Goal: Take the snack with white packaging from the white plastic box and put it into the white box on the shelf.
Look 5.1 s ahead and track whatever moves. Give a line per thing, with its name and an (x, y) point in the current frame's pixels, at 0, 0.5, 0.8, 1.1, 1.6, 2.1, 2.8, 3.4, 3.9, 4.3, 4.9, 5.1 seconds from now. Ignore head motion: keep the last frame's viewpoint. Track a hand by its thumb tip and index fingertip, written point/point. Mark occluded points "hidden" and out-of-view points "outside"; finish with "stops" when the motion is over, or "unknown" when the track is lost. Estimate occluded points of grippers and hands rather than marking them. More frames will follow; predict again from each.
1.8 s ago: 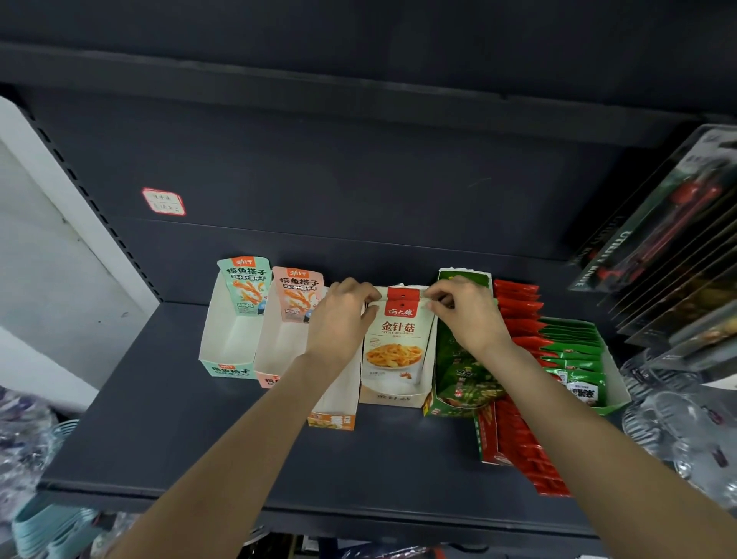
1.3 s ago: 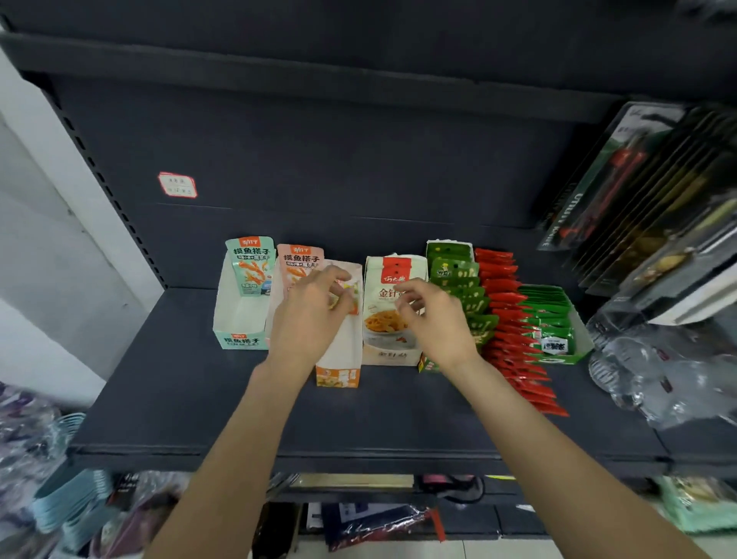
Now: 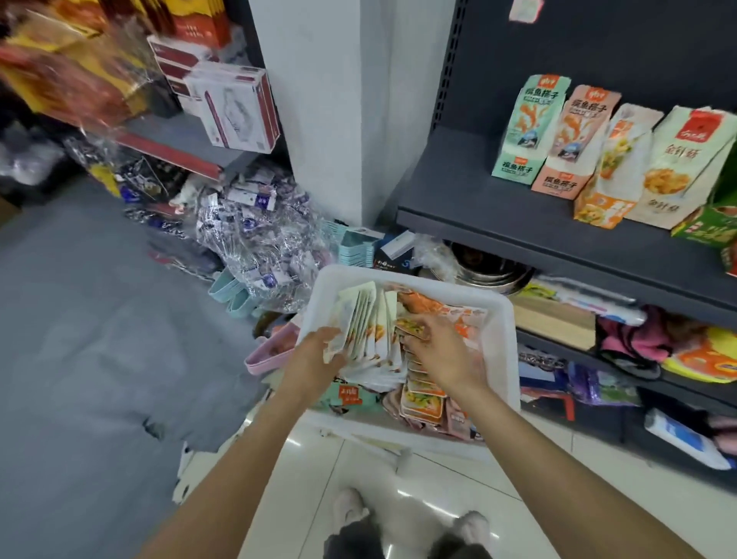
white enoki snack packet: (344, 319) (336, 319) (356, 318) (373, 313) (372, 282) (386, 303) (538, 234) hidden hidden hidden hidden hidden
white enoki snack packet: hidden hidden (331, 306) (331, 306) (338, 319) (338, 320) (559, 261) outside outside (715, 126) (688, 155) (686, 157)
left hand: (342, 353)/(337, 331) (338, 368)/(343, 334) (332, 348)/(354, 337) (344, 348)/(345, 317) (347, 359)/(345, 334) (326, 326)/(342, 305) (536, 298)/(551, 269) (714, 195)/(716, 156) (710, 112)/(706, 112) (700, 114)/(693, 108) (688, 124)/(695, 109) (689, 120)/(697, 103)
right hand: (406, 337)/(405, 316) (389, 346)/(394, 320) (380, 342)/(378, 299) (394, 323)/(385, 311) (400, 300)/(397, 290) (402, 306)/(398, 307) (576, 278)/(570, 261) outside outside outside outside outside

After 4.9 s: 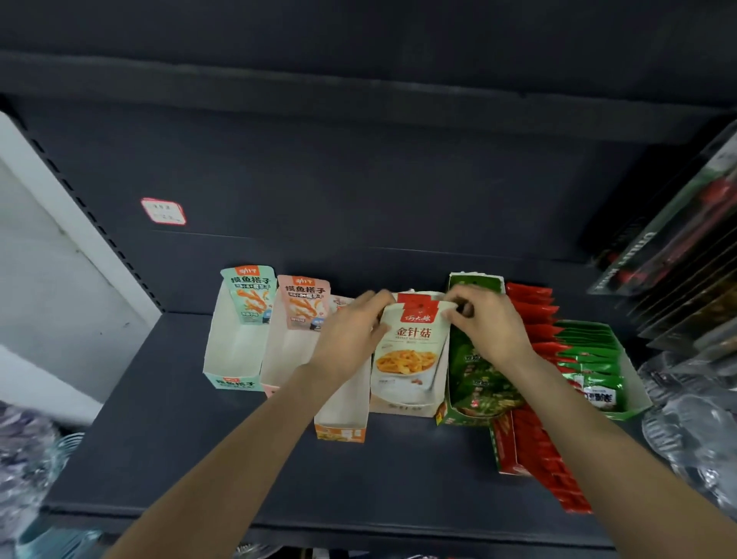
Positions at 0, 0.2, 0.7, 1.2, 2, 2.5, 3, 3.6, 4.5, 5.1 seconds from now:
left hand: (391, 320)/(395, 300) (389, 316)/(394, 294) (394, 320)/(395, 305) (388, 324)/(386, 308) outside outside outside outside outside outside
right hand: (444, 308)/(439, 302) (443, 304)/(440, 297) (436, 319)/(432, 314) (442, 336)/(435, 315) outside outside outside outside outside outside

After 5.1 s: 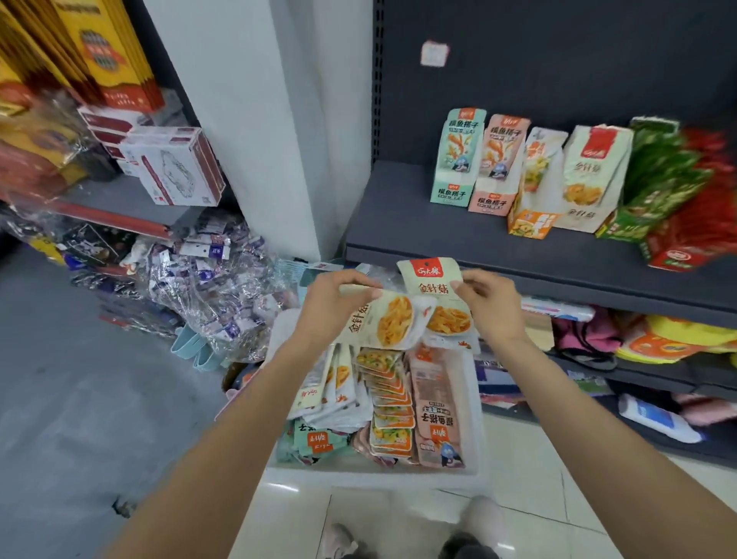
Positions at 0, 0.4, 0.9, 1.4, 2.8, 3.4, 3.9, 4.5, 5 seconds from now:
white enoki snack packet: (440, 300) (590, 294) (634, 252) hidden hidden hidden hidden hidden hidden
white enoki snack packet: (386, 319) (554, 281) (602, 214) (614, 160) (593, 175) (588, 179) stops
left hand: (382, 291)/(382, 289) (551, 245)/(549, 237) (571, 180)/(576, 177) (603, 127)/(587, 109) (587, 140)/(586, 136) (601, 118)/(595, 113) (535, 260)/(528, 255) (324, 396)/(325, 388) (320, 417)/(314, 376)
right hand: (453, 281)/(447, 280) (570, 268)/(576, 266) (625, 207)/(623, 208) (639, 142)/(640, 133) (628, 144)/(625, 138) (638, 134)/(630, 124) (584, 257)/(570, 254) (400, 363)/(394, 349) (360, 385)/(359, 358)

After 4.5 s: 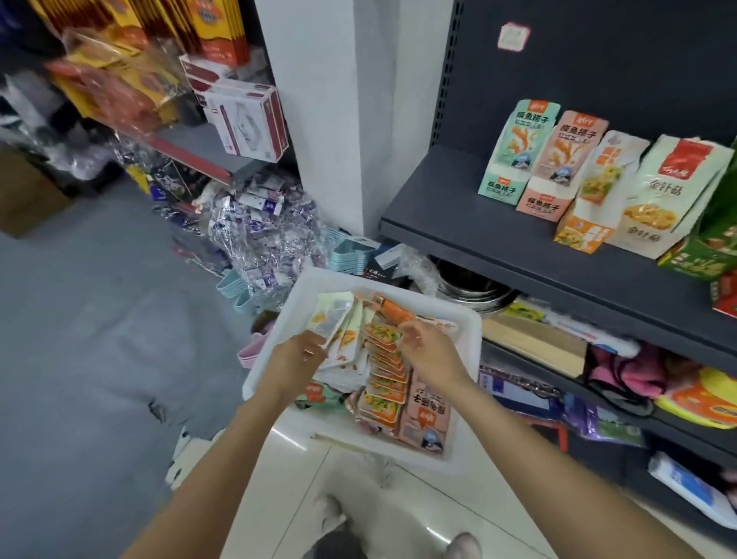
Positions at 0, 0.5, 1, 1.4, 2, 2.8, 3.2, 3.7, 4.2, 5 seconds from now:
white enoki snack packet: (328, 319) (322, 321) (330, 320) (375, 300) (371, 293) hidden hidden hidden hidden hidden
white enoki snack packet: hidden hidden (304, 312) (304, 312) (306, 321) (493, 287) (647, 276) (722, 180) (712, 152) (690, 175)
left hand: (320, 349)/(323, 343) (316, 369)/(321, 333) (303, 325)/(320, 320) (324, 336)/(314, 306) (295, 304)/(299, 307) (469, 304)/(475, 280) (591, 264)/(609, 229) (671, 174)/(681, 163) (682, 144)/(680, 133) (680, 143)/(674, 135)
right hand: (396, 337)/(396, 324) (358, 351)/(365, 327) (340, 334)/(338, 300) (392, 304)/(385, 304) (385, 297)/(377, 291) (515, 294)/(512, 284) (683, 281)/(677, 267) outside outside (735, 147)/(731, 141)

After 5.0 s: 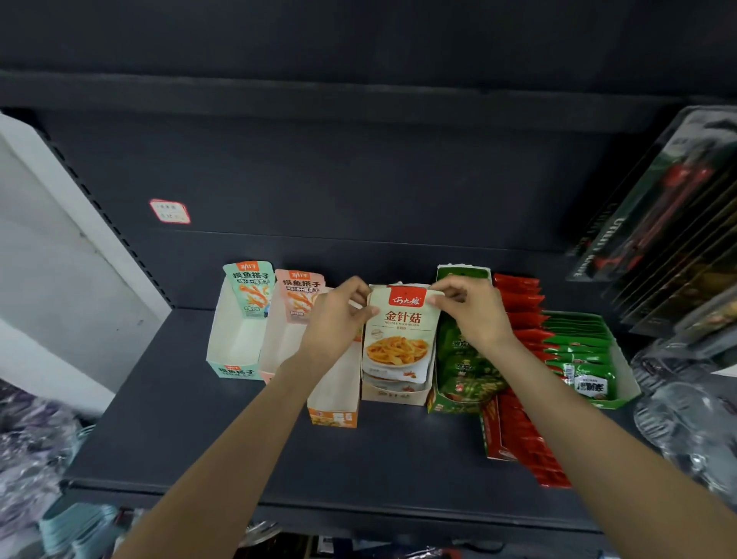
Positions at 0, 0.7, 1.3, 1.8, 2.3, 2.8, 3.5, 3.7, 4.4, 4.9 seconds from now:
white enoki snack packet: (401, 334) (397, 352) (394, 362) stops
left hand: (377, 303)/(370, 293) (374, 311)/(379, 303) (368, 324)/(369, 304) outside outside outside outside outside outside outside
right hand: (427, 296)/(424, 288) (434, 305)/(438, 290) (429, 342)/(427, 320) outside outside outside outside outside outside outside

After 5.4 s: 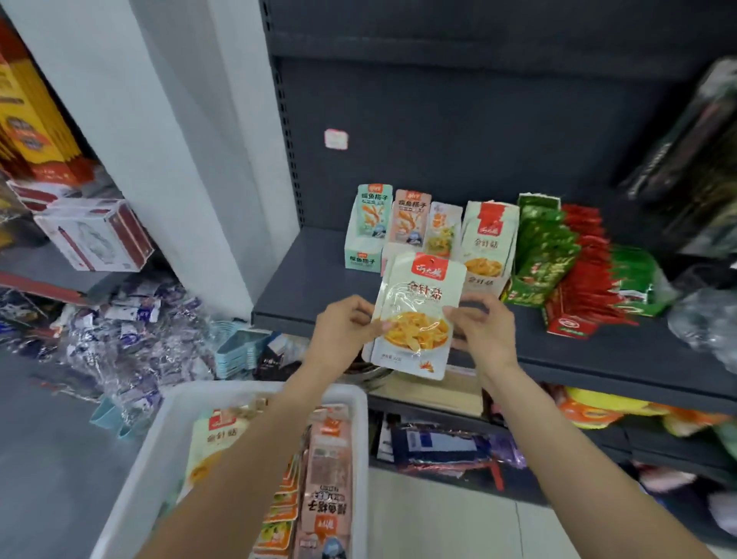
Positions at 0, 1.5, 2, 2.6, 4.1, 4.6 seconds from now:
white enoki snack packet: (419, 315) (490, 222) (496, 221) (491, 223) hidden hidden
left hand: (393, 323)/(379, 320) (475, 202)/(470, 200) (484, 205)/(484, 197) (477, 223)/(477, 219) (239, 469)/(238, 457) (200, 474)/(190, 452)
right hand: (446, 308)/(455, 301) (520, 204)/(520, 199) (518, 215)/(515, 208) (518, 218)/(516, 211) (307, 435)/(302, 422) (245, 464)/(255, 426)

